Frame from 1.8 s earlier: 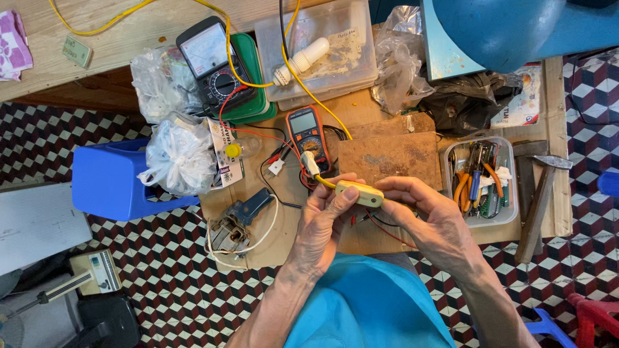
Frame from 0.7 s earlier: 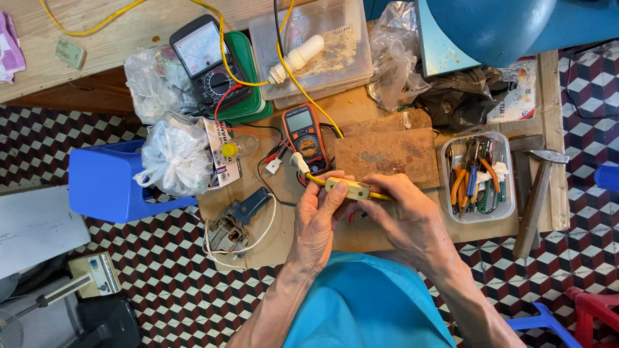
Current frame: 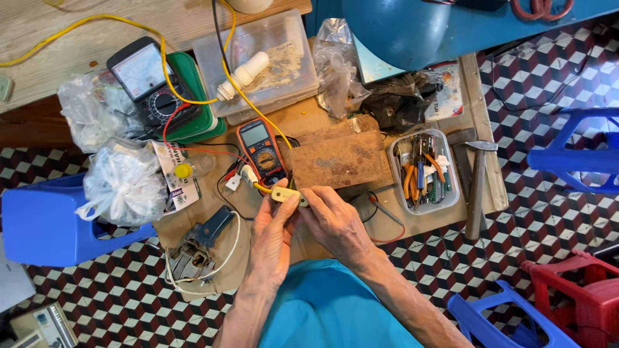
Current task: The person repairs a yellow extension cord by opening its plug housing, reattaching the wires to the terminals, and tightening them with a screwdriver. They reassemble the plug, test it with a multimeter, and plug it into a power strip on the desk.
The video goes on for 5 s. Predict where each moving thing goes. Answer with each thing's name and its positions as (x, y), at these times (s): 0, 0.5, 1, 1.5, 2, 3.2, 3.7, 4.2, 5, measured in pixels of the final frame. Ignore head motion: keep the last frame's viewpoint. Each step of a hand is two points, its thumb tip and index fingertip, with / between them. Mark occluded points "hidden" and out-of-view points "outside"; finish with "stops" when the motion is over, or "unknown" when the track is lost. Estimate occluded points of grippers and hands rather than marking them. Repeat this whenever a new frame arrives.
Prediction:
yellow cord with cream inline switch and plug: (288, 196) (320, 162) (330, 150) (332, 140) (343, 134) (345, 131) stops
small blue-handled screwdriver: (420, 169) (420, 169) (421, 154) (394, 139) (367, 145) (365, 136) (364, 134) (352, 135) (354, 134)
left hand: (290, 200)/(284, 180) (322, 165)/(320, 148) (335, 152)/(332, 135) (335, 142)/(328, 122) (345, 137)/(339, 118) (348, 136)/(342, 114) (350, 135)/(343, 115) (351, 133)/(348, 121) (352, 132)/(352, 129)
right hand: (304, 211)/(303, 190) (439, 224)/(439, 221) (418, 165)/(425, 158) (420, 142)/(414, 129) (381, 136)/(379, 123) (378, 129)/(374, 117) (378, 126)/(374, 114) (353, 123)/(360, 115) (352, 127)/(359, 113)

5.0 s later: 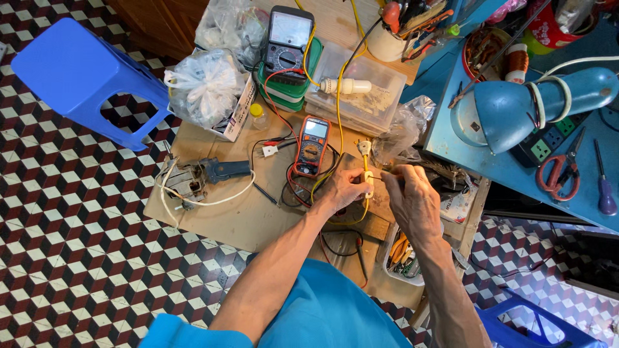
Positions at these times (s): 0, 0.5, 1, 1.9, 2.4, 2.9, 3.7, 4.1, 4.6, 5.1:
right hand: (383, 178)/(395, 172) (390, 174)/(399, 173) (385, 179)/(394, 170) (379, 179)/(392, 183) (380, 177)/(394, 182) (380, 180)/(392, 179) stops

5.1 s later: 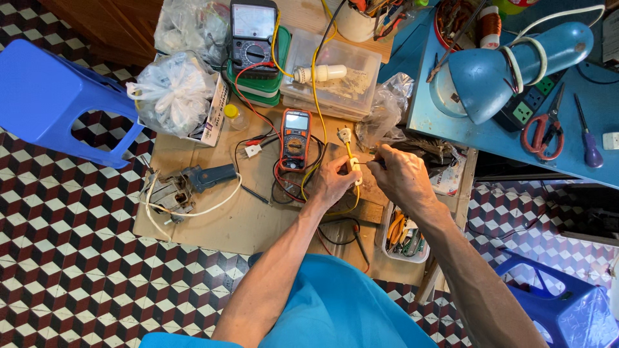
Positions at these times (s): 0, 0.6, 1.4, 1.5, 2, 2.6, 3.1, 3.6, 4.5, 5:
small blue-handled screwdriver: (377, 162) (383, 195) (382, 194) (380, 192) (380, 187) stops
left hand: (358, 173)/(356, 168) (352, 172)/(352, 156) (351, 173)/(351, 156) (351, 173)/(351, 156) (352, 172)/(352, 156) stops
right hand: (369, 163)/(379, 162) (377, 194)/(382, 190) (377, 193)/(381, 187) (376, 193)/(380, 185) (372, 178)/(380, 174) (371, 181)/(382, 173) (377, 182)/(384, 173) (372, 182)/(382, 175) (372, 187)/(382, 178) (375, 179)/(383, 177)

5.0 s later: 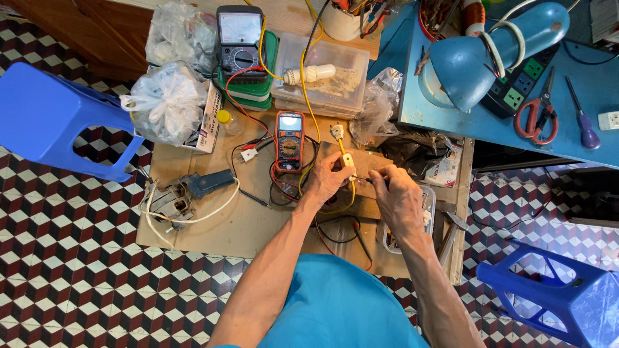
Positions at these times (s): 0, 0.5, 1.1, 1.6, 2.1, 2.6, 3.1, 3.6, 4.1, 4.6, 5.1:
small blue-handled screwdriver: (380, 180) (379, 183) (371, 182) (371, 183) (367, 187) (378, 188) (374, 191) (374, 188) (373, 178) (358, 179) (359, 180)
right hand: (371, 174)/(380, 172) (373, 182)/(376, 186) (368, 182)/(372, 185) (363, 180)/(365, 177) (370, 179)/(359, 191) (375, 192)/(380, 185) (366, 190)/(368, 182) (366, 187)/(369, 181) (369, 181)/(368, 177) (363, 183)/(364, 185) (359, 182)/(369, 190)

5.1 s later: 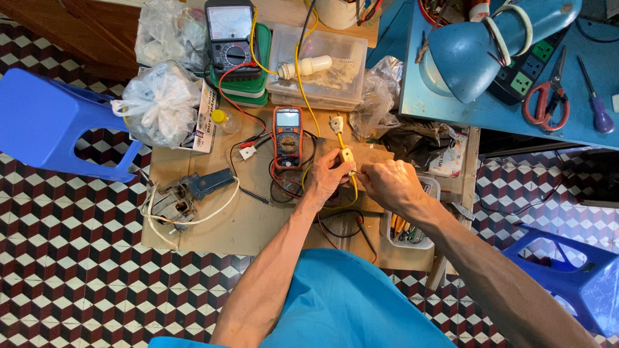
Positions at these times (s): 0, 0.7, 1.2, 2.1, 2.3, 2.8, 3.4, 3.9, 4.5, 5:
yellow cord with cream inline switch and plug: (349, 161) (351, 162) (353, 159) (355, 160) (356, 160) (354, 161) (351, 160) (321, 165) (335, 186) (333, 189)
small blue-handled screwdriver: (362, 173) (371, 173) (379, 164) (365, 156) (367, 155) (364, 155) (367, 155) (385, 204) hidden hidden
left hand: (352, 163)/(351, 150) (354, 163)/(355, 150) (357, 161)/(357, 150) (357, 161)/(358, 154) (358, 162)/(358, 158) (356, 163)/(357, 152) (355, 162)/(355, 153) (312, 154)/(327, 154) (345, 199)/(336, 181) (343, 197)/(335, 185)
right hand: (362, 175)/(372, 183) (364, 171)/(367, 173) (373, 165)/(378, 160) (364, 160)/(370, 157) (366, 157)/(372, 155) (361, 156)/(372, 159) (362, 156)/(367, 157) (386, 191)/(385, 181) (353, 169)/(347, 170) (353, 174)/(346, 175)

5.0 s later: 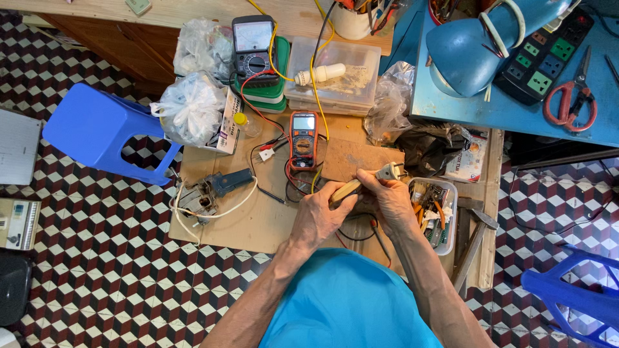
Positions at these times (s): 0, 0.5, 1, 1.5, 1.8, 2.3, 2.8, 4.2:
yellow cord with cream inline switch and plug: (345, 190) (345, 191) (347, 193) (352, 193) (363, 191) (370, 182) (374, 181) (366, 186)
left hand: (354, 197)/(347, 186) (353, 198)/(344, 188) (347, 206)/(345, 190) (338, 194)/(356, 192) (345, 192)/(364, 190) (351, 178)/(370, 180) (362, 187)/(365, 186) (371, 195)/(369, 189)
right hand: (366, 176)/(359, 178) (365, 177)/(359, 178) (366, 175)/(358, 178) (368, 183)/(358, 173) (374, 188)/(370, 174) (398, 175)/(382, 172) (386, 176)/(375, 176) (392, 180)/(382, 179)

